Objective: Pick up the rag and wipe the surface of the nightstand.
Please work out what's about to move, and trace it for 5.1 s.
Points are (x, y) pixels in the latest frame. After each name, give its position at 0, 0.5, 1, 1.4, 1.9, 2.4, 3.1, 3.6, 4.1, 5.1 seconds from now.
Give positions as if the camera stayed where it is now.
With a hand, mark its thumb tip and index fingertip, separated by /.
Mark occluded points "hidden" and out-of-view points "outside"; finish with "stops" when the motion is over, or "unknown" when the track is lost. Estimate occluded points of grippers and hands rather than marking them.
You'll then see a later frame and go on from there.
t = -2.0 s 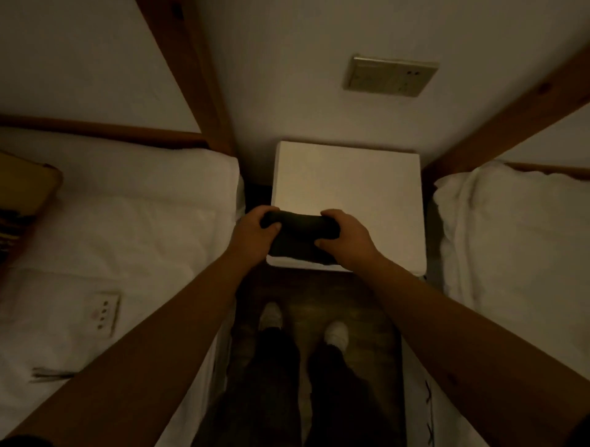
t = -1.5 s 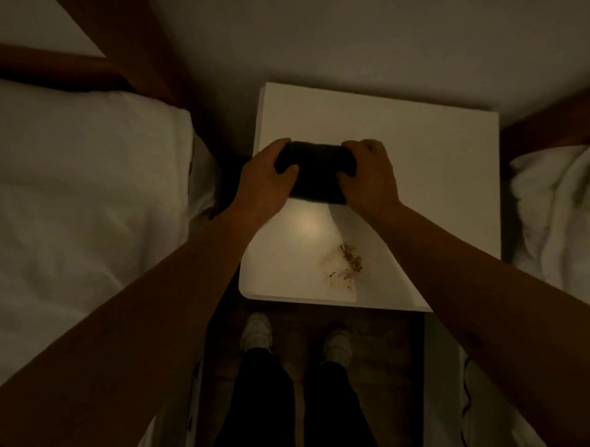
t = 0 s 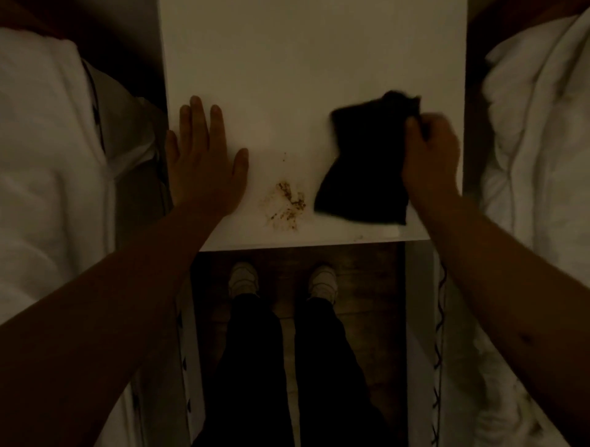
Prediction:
dark rag: (371, 161) (374, 113) (431, 102) (312, 120) (367, 140) (340, 175) (182, 232) (204, 308) (208, 240) (228, 296)
left hand: (242, 150)/(212, 108) (242, 149)/(211, 108) (241, 150)/(211, 109) (237, 148)/(209, 109) (243, 149)/(215, 114) (230, 202)/(224, 166) (170, 222)/(159, 197) (187, 276)/(192, 262) (186, 240)/(184, 214) (225, 303)/(221, 275)
right hand: (411, 118)/(408, 125) (369, 131)/(380, 95) (423, 105)/(451, 70) (325, 139)/(317, 114) (386, 151)/(383, 114) (334, 202)/(347, 169) (201, 267)/(179, 242) (200, 334)/(193, 290) (211, 259)/(199, 237) (239, 302)/(217, 267)

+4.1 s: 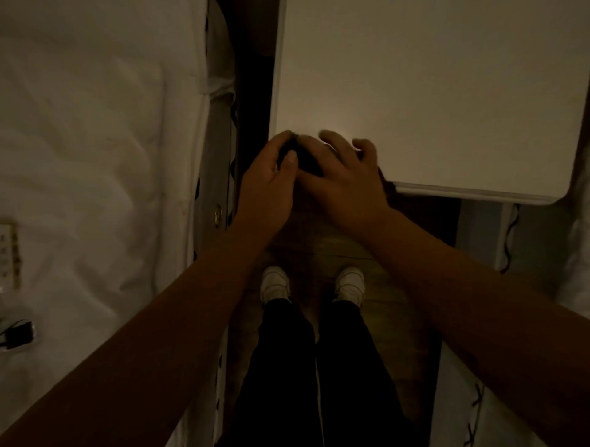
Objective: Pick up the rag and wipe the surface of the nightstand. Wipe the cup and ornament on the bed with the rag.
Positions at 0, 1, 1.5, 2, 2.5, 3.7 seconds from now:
dark rag: (305, 161) (320, 221) (118, 294) outside outside outside
left hand: (290, 152)/(286, 131) (315, 229)/(316, 199) (94, 306)/(94, 304) outside outside outside
right hand: (301, 185)/(293, 159) (330, 230)/(316, 187) (123, 294)/(77, 246) outside outside outside

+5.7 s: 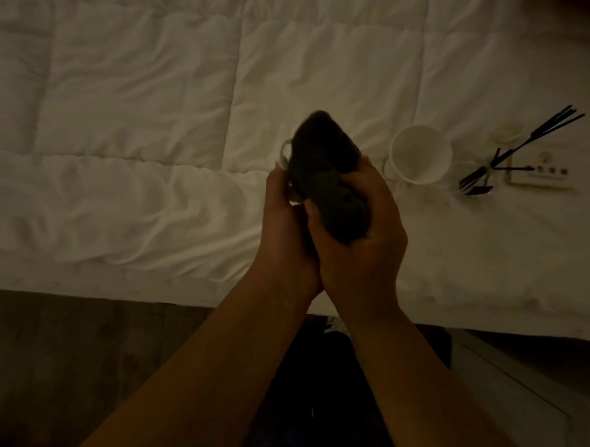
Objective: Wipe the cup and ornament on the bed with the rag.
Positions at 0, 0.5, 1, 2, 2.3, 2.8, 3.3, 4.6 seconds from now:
dark rag: hidden (364, 157) (375, 190) (423, 190) (345, 234) (414, 219) (498, 207) (421, 191)
white cup: hidden hidden (324, 174) (338, 190) (357, 178) (327, 175) hidden (331, 146)
white cup: (419, 155) (419, 155) (419, 155) (419, 155) (419, 155) (419, 155) (419, 155) (386, 200)

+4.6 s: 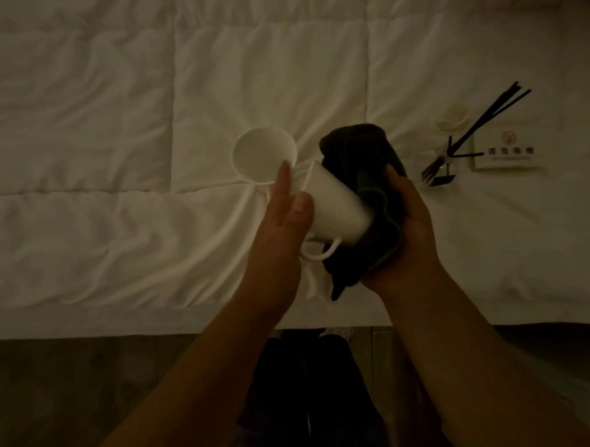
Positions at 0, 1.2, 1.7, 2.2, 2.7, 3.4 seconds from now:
dark rag: (366, 194) (404, 180) (387, 206) (393, 233) (342, 195) (353, 225)
white cup: (332, 207) (360, 199) (344, 235) (349, 235) (330, 239) (356, 215)
left hand: (310, 197)/(296, 160) (365, 239)/(341, 177) (343, 276)/(374, 156) (359, 271)/(333, 155) (372, 230)/(307, 114) (360, 250)/(333, 129)
right hand: (383, 172)/(337, 163) (408, 149)/(371, 149) (369, 218)/(367, 186) (393, 205)/(364, 191) (337, 227)/(347, 182) (354, 256)/(335, 240)

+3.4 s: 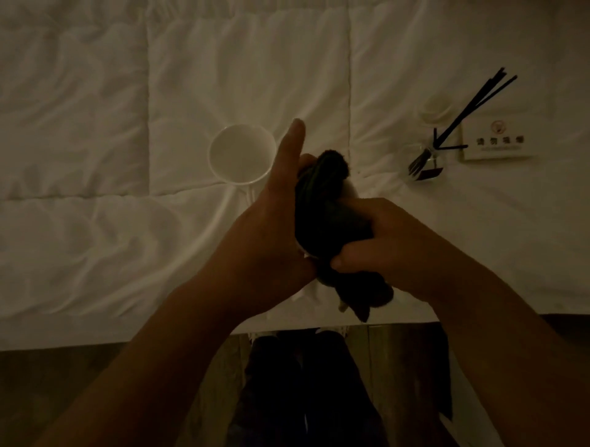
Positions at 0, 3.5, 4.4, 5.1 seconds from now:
dark rag: (332, 226) (441, 282) (499, 198) (554, 229)
white cup: (332, 217) (334, 152) stops
glass reed diffuser with flower: (428, 163) (512, 239) (469, 166) (444, 148)
left hand: (341, 252)/(304, 125) (496, 242)/(514, 225) (481, 148)/(466, 141) (449, 140)/(438, 121)
right hand: (333, 258)/(313, 243) (487, 177)/(461, 181) (471, 194)/(502, 174) outside/(576, 183)

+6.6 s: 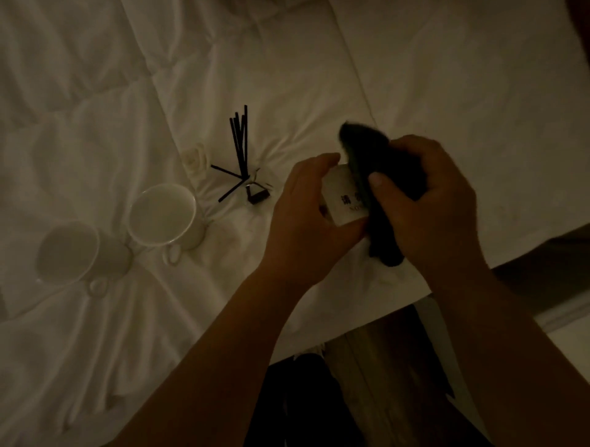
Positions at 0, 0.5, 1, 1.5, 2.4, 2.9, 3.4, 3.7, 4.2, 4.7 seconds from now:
dark rag: (383, 180) (351, 209) (319, 227) (248, 262) (325, 220) (402, 178) (497, 211) (481, 223) hidden hidden
no-smoking sign: (350, 194) (309, 237) (285, 263) (258, 309) (240, 228) (329, 236) (347, 155) (345, 150) hidden hidden
left hand: (372, 214)/(338, 155) (342, 257)/(288, 154) (324, 281)/(264, 183) (296, 315)/(284, 257) (319, 255)/(247, 201) (326, 251)/(328, 223) (324, 156)/(337, 126) (341, 179)/(338, 135) unknown
right hand: (373, 171)/(385, 141) (341, 185)/(349, 170) (311, 223)/(319, 208) (248, 261)/(243, 218) (339, 223)/(363, 172) (435, 169)/(466, 124) (544, 198)/(532, 170) (503, 216)/(503, 186) unknown

